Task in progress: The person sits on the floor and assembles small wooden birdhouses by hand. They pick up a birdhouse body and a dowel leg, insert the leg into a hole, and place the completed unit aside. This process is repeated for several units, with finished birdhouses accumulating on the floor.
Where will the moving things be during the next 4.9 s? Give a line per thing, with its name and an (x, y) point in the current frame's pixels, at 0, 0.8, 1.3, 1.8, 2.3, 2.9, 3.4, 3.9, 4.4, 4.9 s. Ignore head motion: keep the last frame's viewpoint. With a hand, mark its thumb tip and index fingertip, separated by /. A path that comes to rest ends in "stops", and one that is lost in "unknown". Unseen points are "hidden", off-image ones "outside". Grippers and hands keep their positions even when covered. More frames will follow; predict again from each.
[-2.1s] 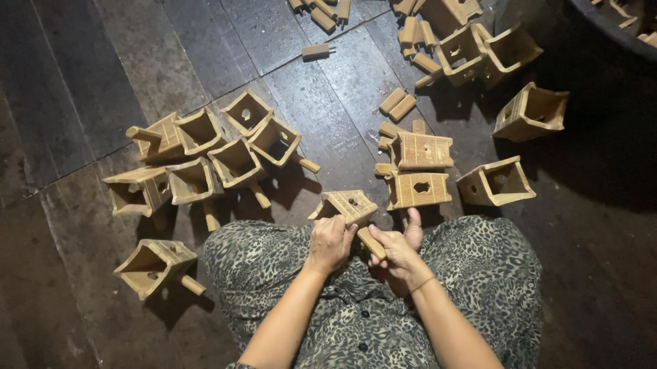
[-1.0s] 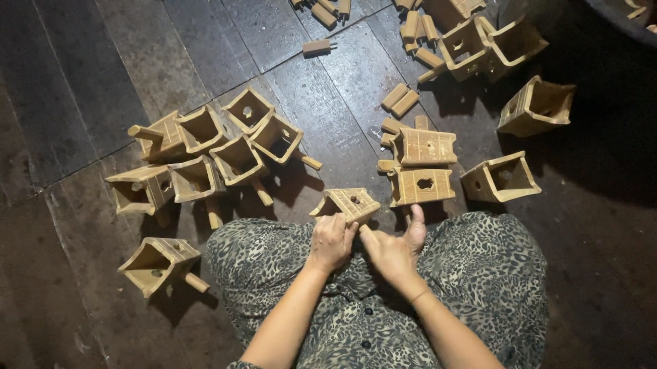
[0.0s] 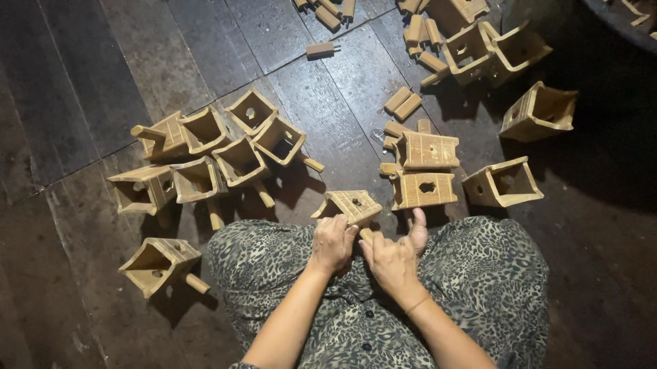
right hand: (359, 240)/(370, 239) (369, 223)/(365, 242) (371, 231)/(368, 233) (373, 231)/(369, 240) (372, 227)/(367, 243) (368, 241)/(374, 230) (371, 237)/(373, 226) (365, 239)/(369, 230) (366, 241)/(374, 226) (366, 242)/(370, 230)

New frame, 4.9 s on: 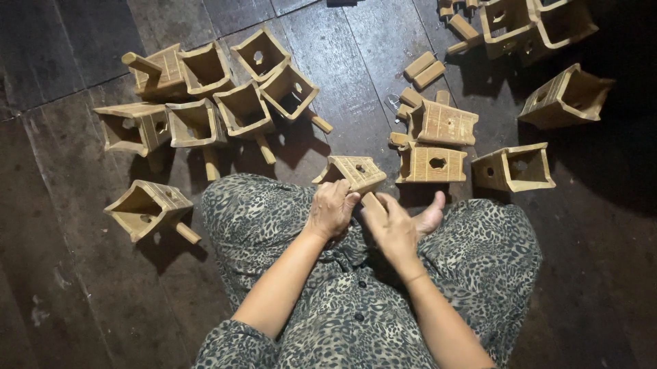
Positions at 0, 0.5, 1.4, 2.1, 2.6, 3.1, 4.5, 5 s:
wooden birdhouse body: (352, 172) (351, 173) (352, 173) (351, 173) (353, 173) (353, 172) (379, 223) (385, 214)
wooden dowel leg: (374, 207) (371, 206) (372, 208) (372, 206) (373, 209) (371, 204) (364, 234) (351, 249)
left hand: (360, 196)/(348, 194) (359, 197)/(348, 196) (360, 196)/(349, 193) (360, 195)/(348, 194) (363, 198)/(351, 195) (361, 195)/(349, 194) (353, 216)/(366, 205) (347, 213)/(379, 252)
right hand: (365, 210)/(371, 199) (366, 206)/(370, 199) (369, 196)/(365, 211) (366, 204)/(372, 197) (372, 199)/(371, 204) (369, 196)/(366, 220) (432, 181)/(395, 175) (414, 211)/(394, 175)

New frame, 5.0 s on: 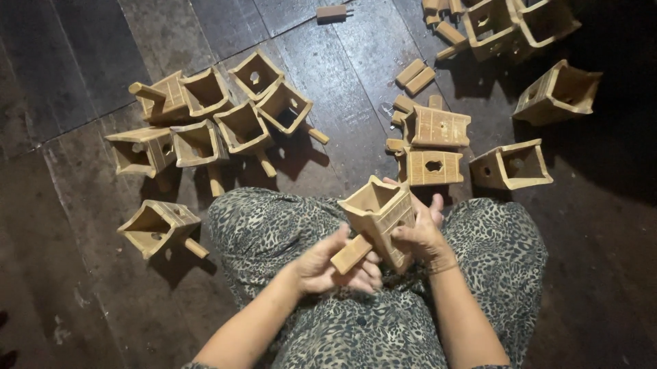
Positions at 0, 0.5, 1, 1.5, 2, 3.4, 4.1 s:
wooden birdhouse body: (381, 218) (369, 226) (363, 224) (369, 215) (369, 229) (371, 213) (350, 190)
wooden dowel leg: (350, 254) (363, 262) (352, 257) (349, 260) (359, 270) (351, 260) (346, 241)
left hand: (344, 220)/(378, 256) (383, 274)/(371, 276) (382, 268)/(372, 249) (345, 231)/(380, 259) (382, 277)/(372, 279) (366, 240)/(359, 260) (336, 209)/(336, 201)
right hand: (408, 214)/(388, 180) (386, 232)/(365, 197) (370, 235)/(360, 196) (416, 188)/(374, 190) (420, 212)/(368, 199) (387, 220)/(371, 186) (411, 187)/(374, 177)

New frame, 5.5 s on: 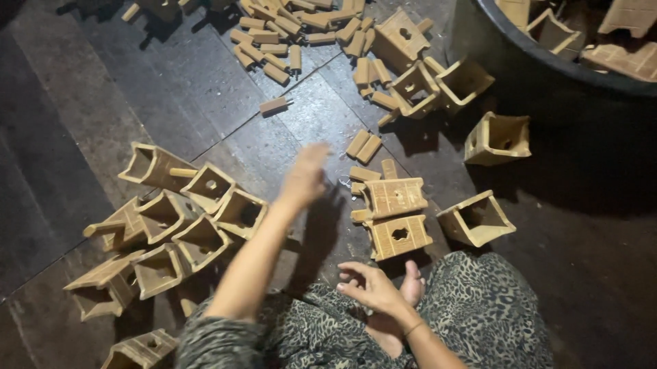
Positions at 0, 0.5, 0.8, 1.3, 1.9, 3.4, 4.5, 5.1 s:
wooden birdhouse body: (398, 237) (398, 237) (398, 237) (398, 237) (398, 237) (331, 286) (327, 269) (332, 271)
wooden dowel leg: (364, 174) (340, 187) (318, 220) (313, 222) (363, 259) (386, 263) (355, 285) (354, 297)
wooden dowel leg: (358, 189) (349, 196) (327, 231) (327, 238) stops
left hand: (312, 179)/(330, 152) (345, 209)/(338, 184) (327, 249)/(315, 223) (315, 243)/(315, 237) (365, 280)/(355, 263) (279, 280)/(321, 274) (333, 299)/(327, 287) (336, 294)/(330, 289)
right hand: (339, 287)/(338, 267) (344, 291)/(345, 268) (346, 290)/(346, 270) (347, 294)/(346, 275) (359, 259)/(354, 261) (364, 277)/(376, 259) (350, 292)/(350, 275) (347, 292)/(358, 308)

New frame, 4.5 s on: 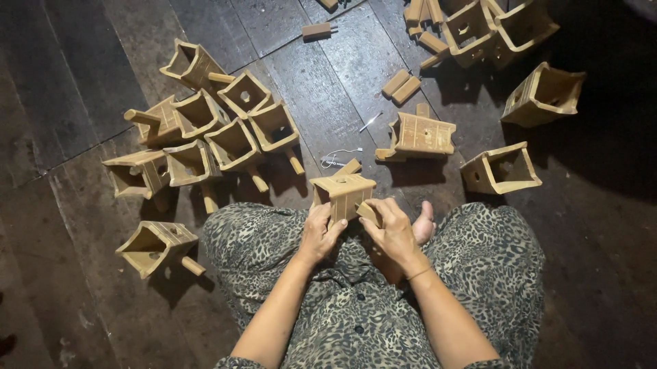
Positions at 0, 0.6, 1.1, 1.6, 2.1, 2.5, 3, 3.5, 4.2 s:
wooden dowel leg: (369, 213) (366, 224) (369, 223) (374, 231) (371, 230) (363, 219) (366, 222) (371, 227) (373, 231)
right hand: (363, 219)/(366, 203) (359, 219)/(368, 235) (397, 207)/(367, 229) (409, 206)/(364, 222) (366, 220)/(362, 230) (360, 229)/(367, 214) (368, 223)/(368, 222) (370, 214)/(362, 227) (374, 217)/(367, 231)

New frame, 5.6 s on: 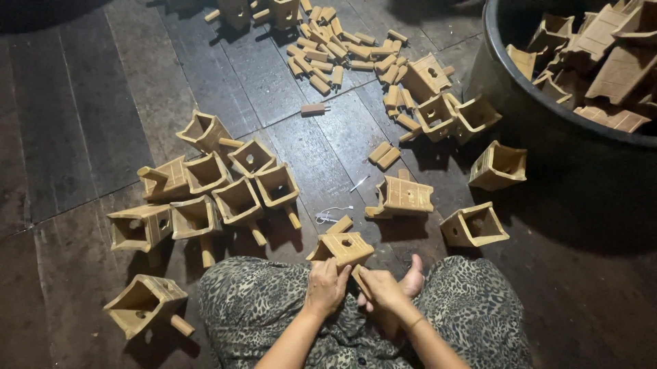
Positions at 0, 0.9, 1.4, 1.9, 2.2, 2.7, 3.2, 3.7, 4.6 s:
wooden dowel leg: (362, 281) (361, 278) (356, 274) (359, 276) (360, 275) (366, 282) (358, 277) (342, 256) hidden
left hand: (350, 267)/(341, 269) (352, 269)/(343, 272) (346, 267)/(339, 268) (348, 267)/(340, 269) (351, 269)/(343, 271) (351, 268)/(343, 271) (348, 270)/(343, 269) (327, 250)/(329, 254) (369, 336)/(386, 331)
right hand: (360, 268)/(360, 284) (360, 280)/(361, 285) (352, 287)/(363, 266) (357, 284)/(365, 265) (360, 277)/(355, 279) (364, 272)/(359, 280) (363, 276)/(367, 273) (397, 262)/(395, 256) (361, 368)/(354, 359)

